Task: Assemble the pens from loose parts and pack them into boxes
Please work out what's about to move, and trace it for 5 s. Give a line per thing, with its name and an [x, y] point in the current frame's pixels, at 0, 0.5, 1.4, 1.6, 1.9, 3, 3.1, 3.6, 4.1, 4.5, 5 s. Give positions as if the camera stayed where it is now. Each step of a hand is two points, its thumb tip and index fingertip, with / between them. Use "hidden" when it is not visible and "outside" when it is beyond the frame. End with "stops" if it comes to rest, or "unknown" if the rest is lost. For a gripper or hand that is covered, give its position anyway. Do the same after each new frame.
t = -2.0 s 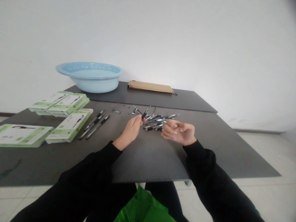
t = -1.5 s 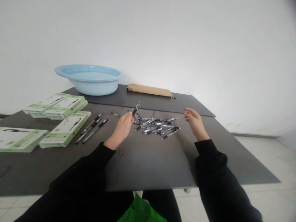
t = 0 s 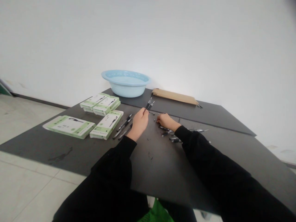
bunch of black and clear pens: [148, 107] [149, 107] [153, 111] [158, 114] [168, 125] [171, 130] [171, 130] stops
small silver pen tip: hidden [159, 117] [157, 115] [167, 113] [185, 125] [181, 130] [181, 130] hidden hidden hidden hidden
left hand: [147, 111]/[148, 115] [148, 112]/[149, 116] [151, 114]/[152, 118] [157, 118]/[157, 123] [168, 129]/[166, 134] [174, 135]/[170, 136] [174, 134]/[170, 135] [174, 134]/[170, 135] [174, 136]/[169, 137] stops
right hand: [159, 121]/[157, 123] [166, 117]/[159, 117] [158, 118]/[157, 119] [169, 116]/[170, 116] [186, 126]/[185, 125] [181, 130]/[181, 135] [181, 129]/[181, 134] [181, 132]/[179, 131] [181, 132]/[183, 136] [181, 133]/[182, 137] [181, 136]/[179, 133]

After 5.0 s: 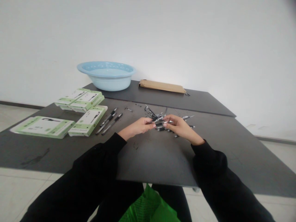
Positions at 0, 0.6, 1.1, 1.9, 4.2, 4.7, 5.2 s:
right hand: [164, 124]/[163, 122] [164, 125]/[165, 127] [164, 125]/[165, 125] [164, 127]/[165, 125] [172, 121]/[169, 120] [167, 123]/[168, 123] [163, 126]/[163, 126]

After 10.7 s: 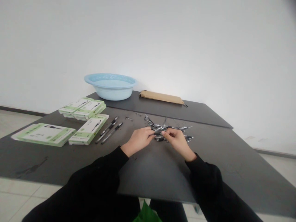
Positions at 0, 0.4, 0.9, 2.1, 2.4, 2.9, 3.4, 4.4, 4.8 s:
bunch of black and clear pens: [156, 133] [140, 114] [138, 113] [142, 118] [138, 117] [148, 122] [151, 126] [148, 125] [130, 111]
left hand: [154, 135]/[156, 136] [139, 117]/[139, 121] [141, 118]/[140, 118] [150, 125]/[148, 126] [145, 125]/[144, 126] [150, 126]/[151, 127] [153, 130]/[154, 133] [152, 130]/[151, 135] [134, 114]/[136, 117]
right hand: [162, 132]/[167, 139] [156, 127]/[155, 127] [150, 128]/[149, 128] [152, 126]/[151, 127] [157, 125]/[156, 125] [161, 118]/[161, 118] [161, 119]/[158, 119] [155, 123]/[154, 126] [149, 115]/[149, 115]

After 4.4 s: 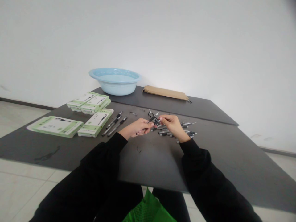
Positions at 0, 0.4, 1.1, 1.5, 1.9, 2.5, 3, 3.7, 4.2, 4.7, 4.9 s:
bunch of black and clear pens: [152, 120] [134, 106] [135, 110] [148, 117] [150, 118] [150, 118] [150, 117] [145, 112] [145, 112] [148, 115] [149, 115]
clear pen cap: hidden hidden [147, 108] [163, 117] [163, 117] [162, 117] [162, 116] hidden hidden hidden hidden
left hand: [155, 125]/[154, 130] [138, 109]/[140, 112] [135, 108]/[138, 114] [149, 119]/[146, 123] [151, 121]/[148, 125] [150, 120]/[148, 124] [150, 119]/[148, 123] [145, 115]/[145, 119] [151, 116]/[150, 118] [154, 119]/[153, 121] [155, 119]/[153, 122]
right hand: [159, 118]/[158, 121] [153, 110]/[152, 111] [149, 111]/[150, 112] [167, 115]/[165, 116] [166, 116]/[164, 116] [166, 117]/[164, 116] [166, 116]/[165, 116] [168, 121]/[165, 120] [166, 118]/[164, 117] [161, 120]/[159, 119] [161, 121]/[159, 119]

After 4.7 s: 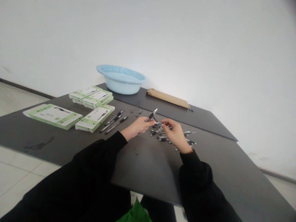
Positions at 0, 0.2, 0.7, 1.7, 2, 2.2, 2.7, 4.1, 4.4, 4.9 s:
bunch of black and clear pens: [150, 117] [151, 117] [151, 116] [153, 123] [154, 124] [154, 124] [154, 125] [155, 125] [157, 127] [155, 129]
left hand: [156, 122]/[154, 124] [157, 123]/[154, 125] [158, 123]/[154, 125] [152, 126]/[148, 128] [153, 127]/[149, 129] [153, 126]/[149, 128] [151, 128]/[148, 129] [149, 126]/[150, 126] [152, 129]/[152, 130] [155, 131]/[153, 126]
right hand: [163, 124]/[161, 123] [163, 125]/[161, 123] [163, 125]/[161, 123] [170, 122]/[167, 119] [167, 124]/[164, 122] [166, 124]/[164, 122] [165, 127]/[162, 126] [162, 123]/[160, 120] [160, 124]/[160, 127] [161, 124]/[161, 126]

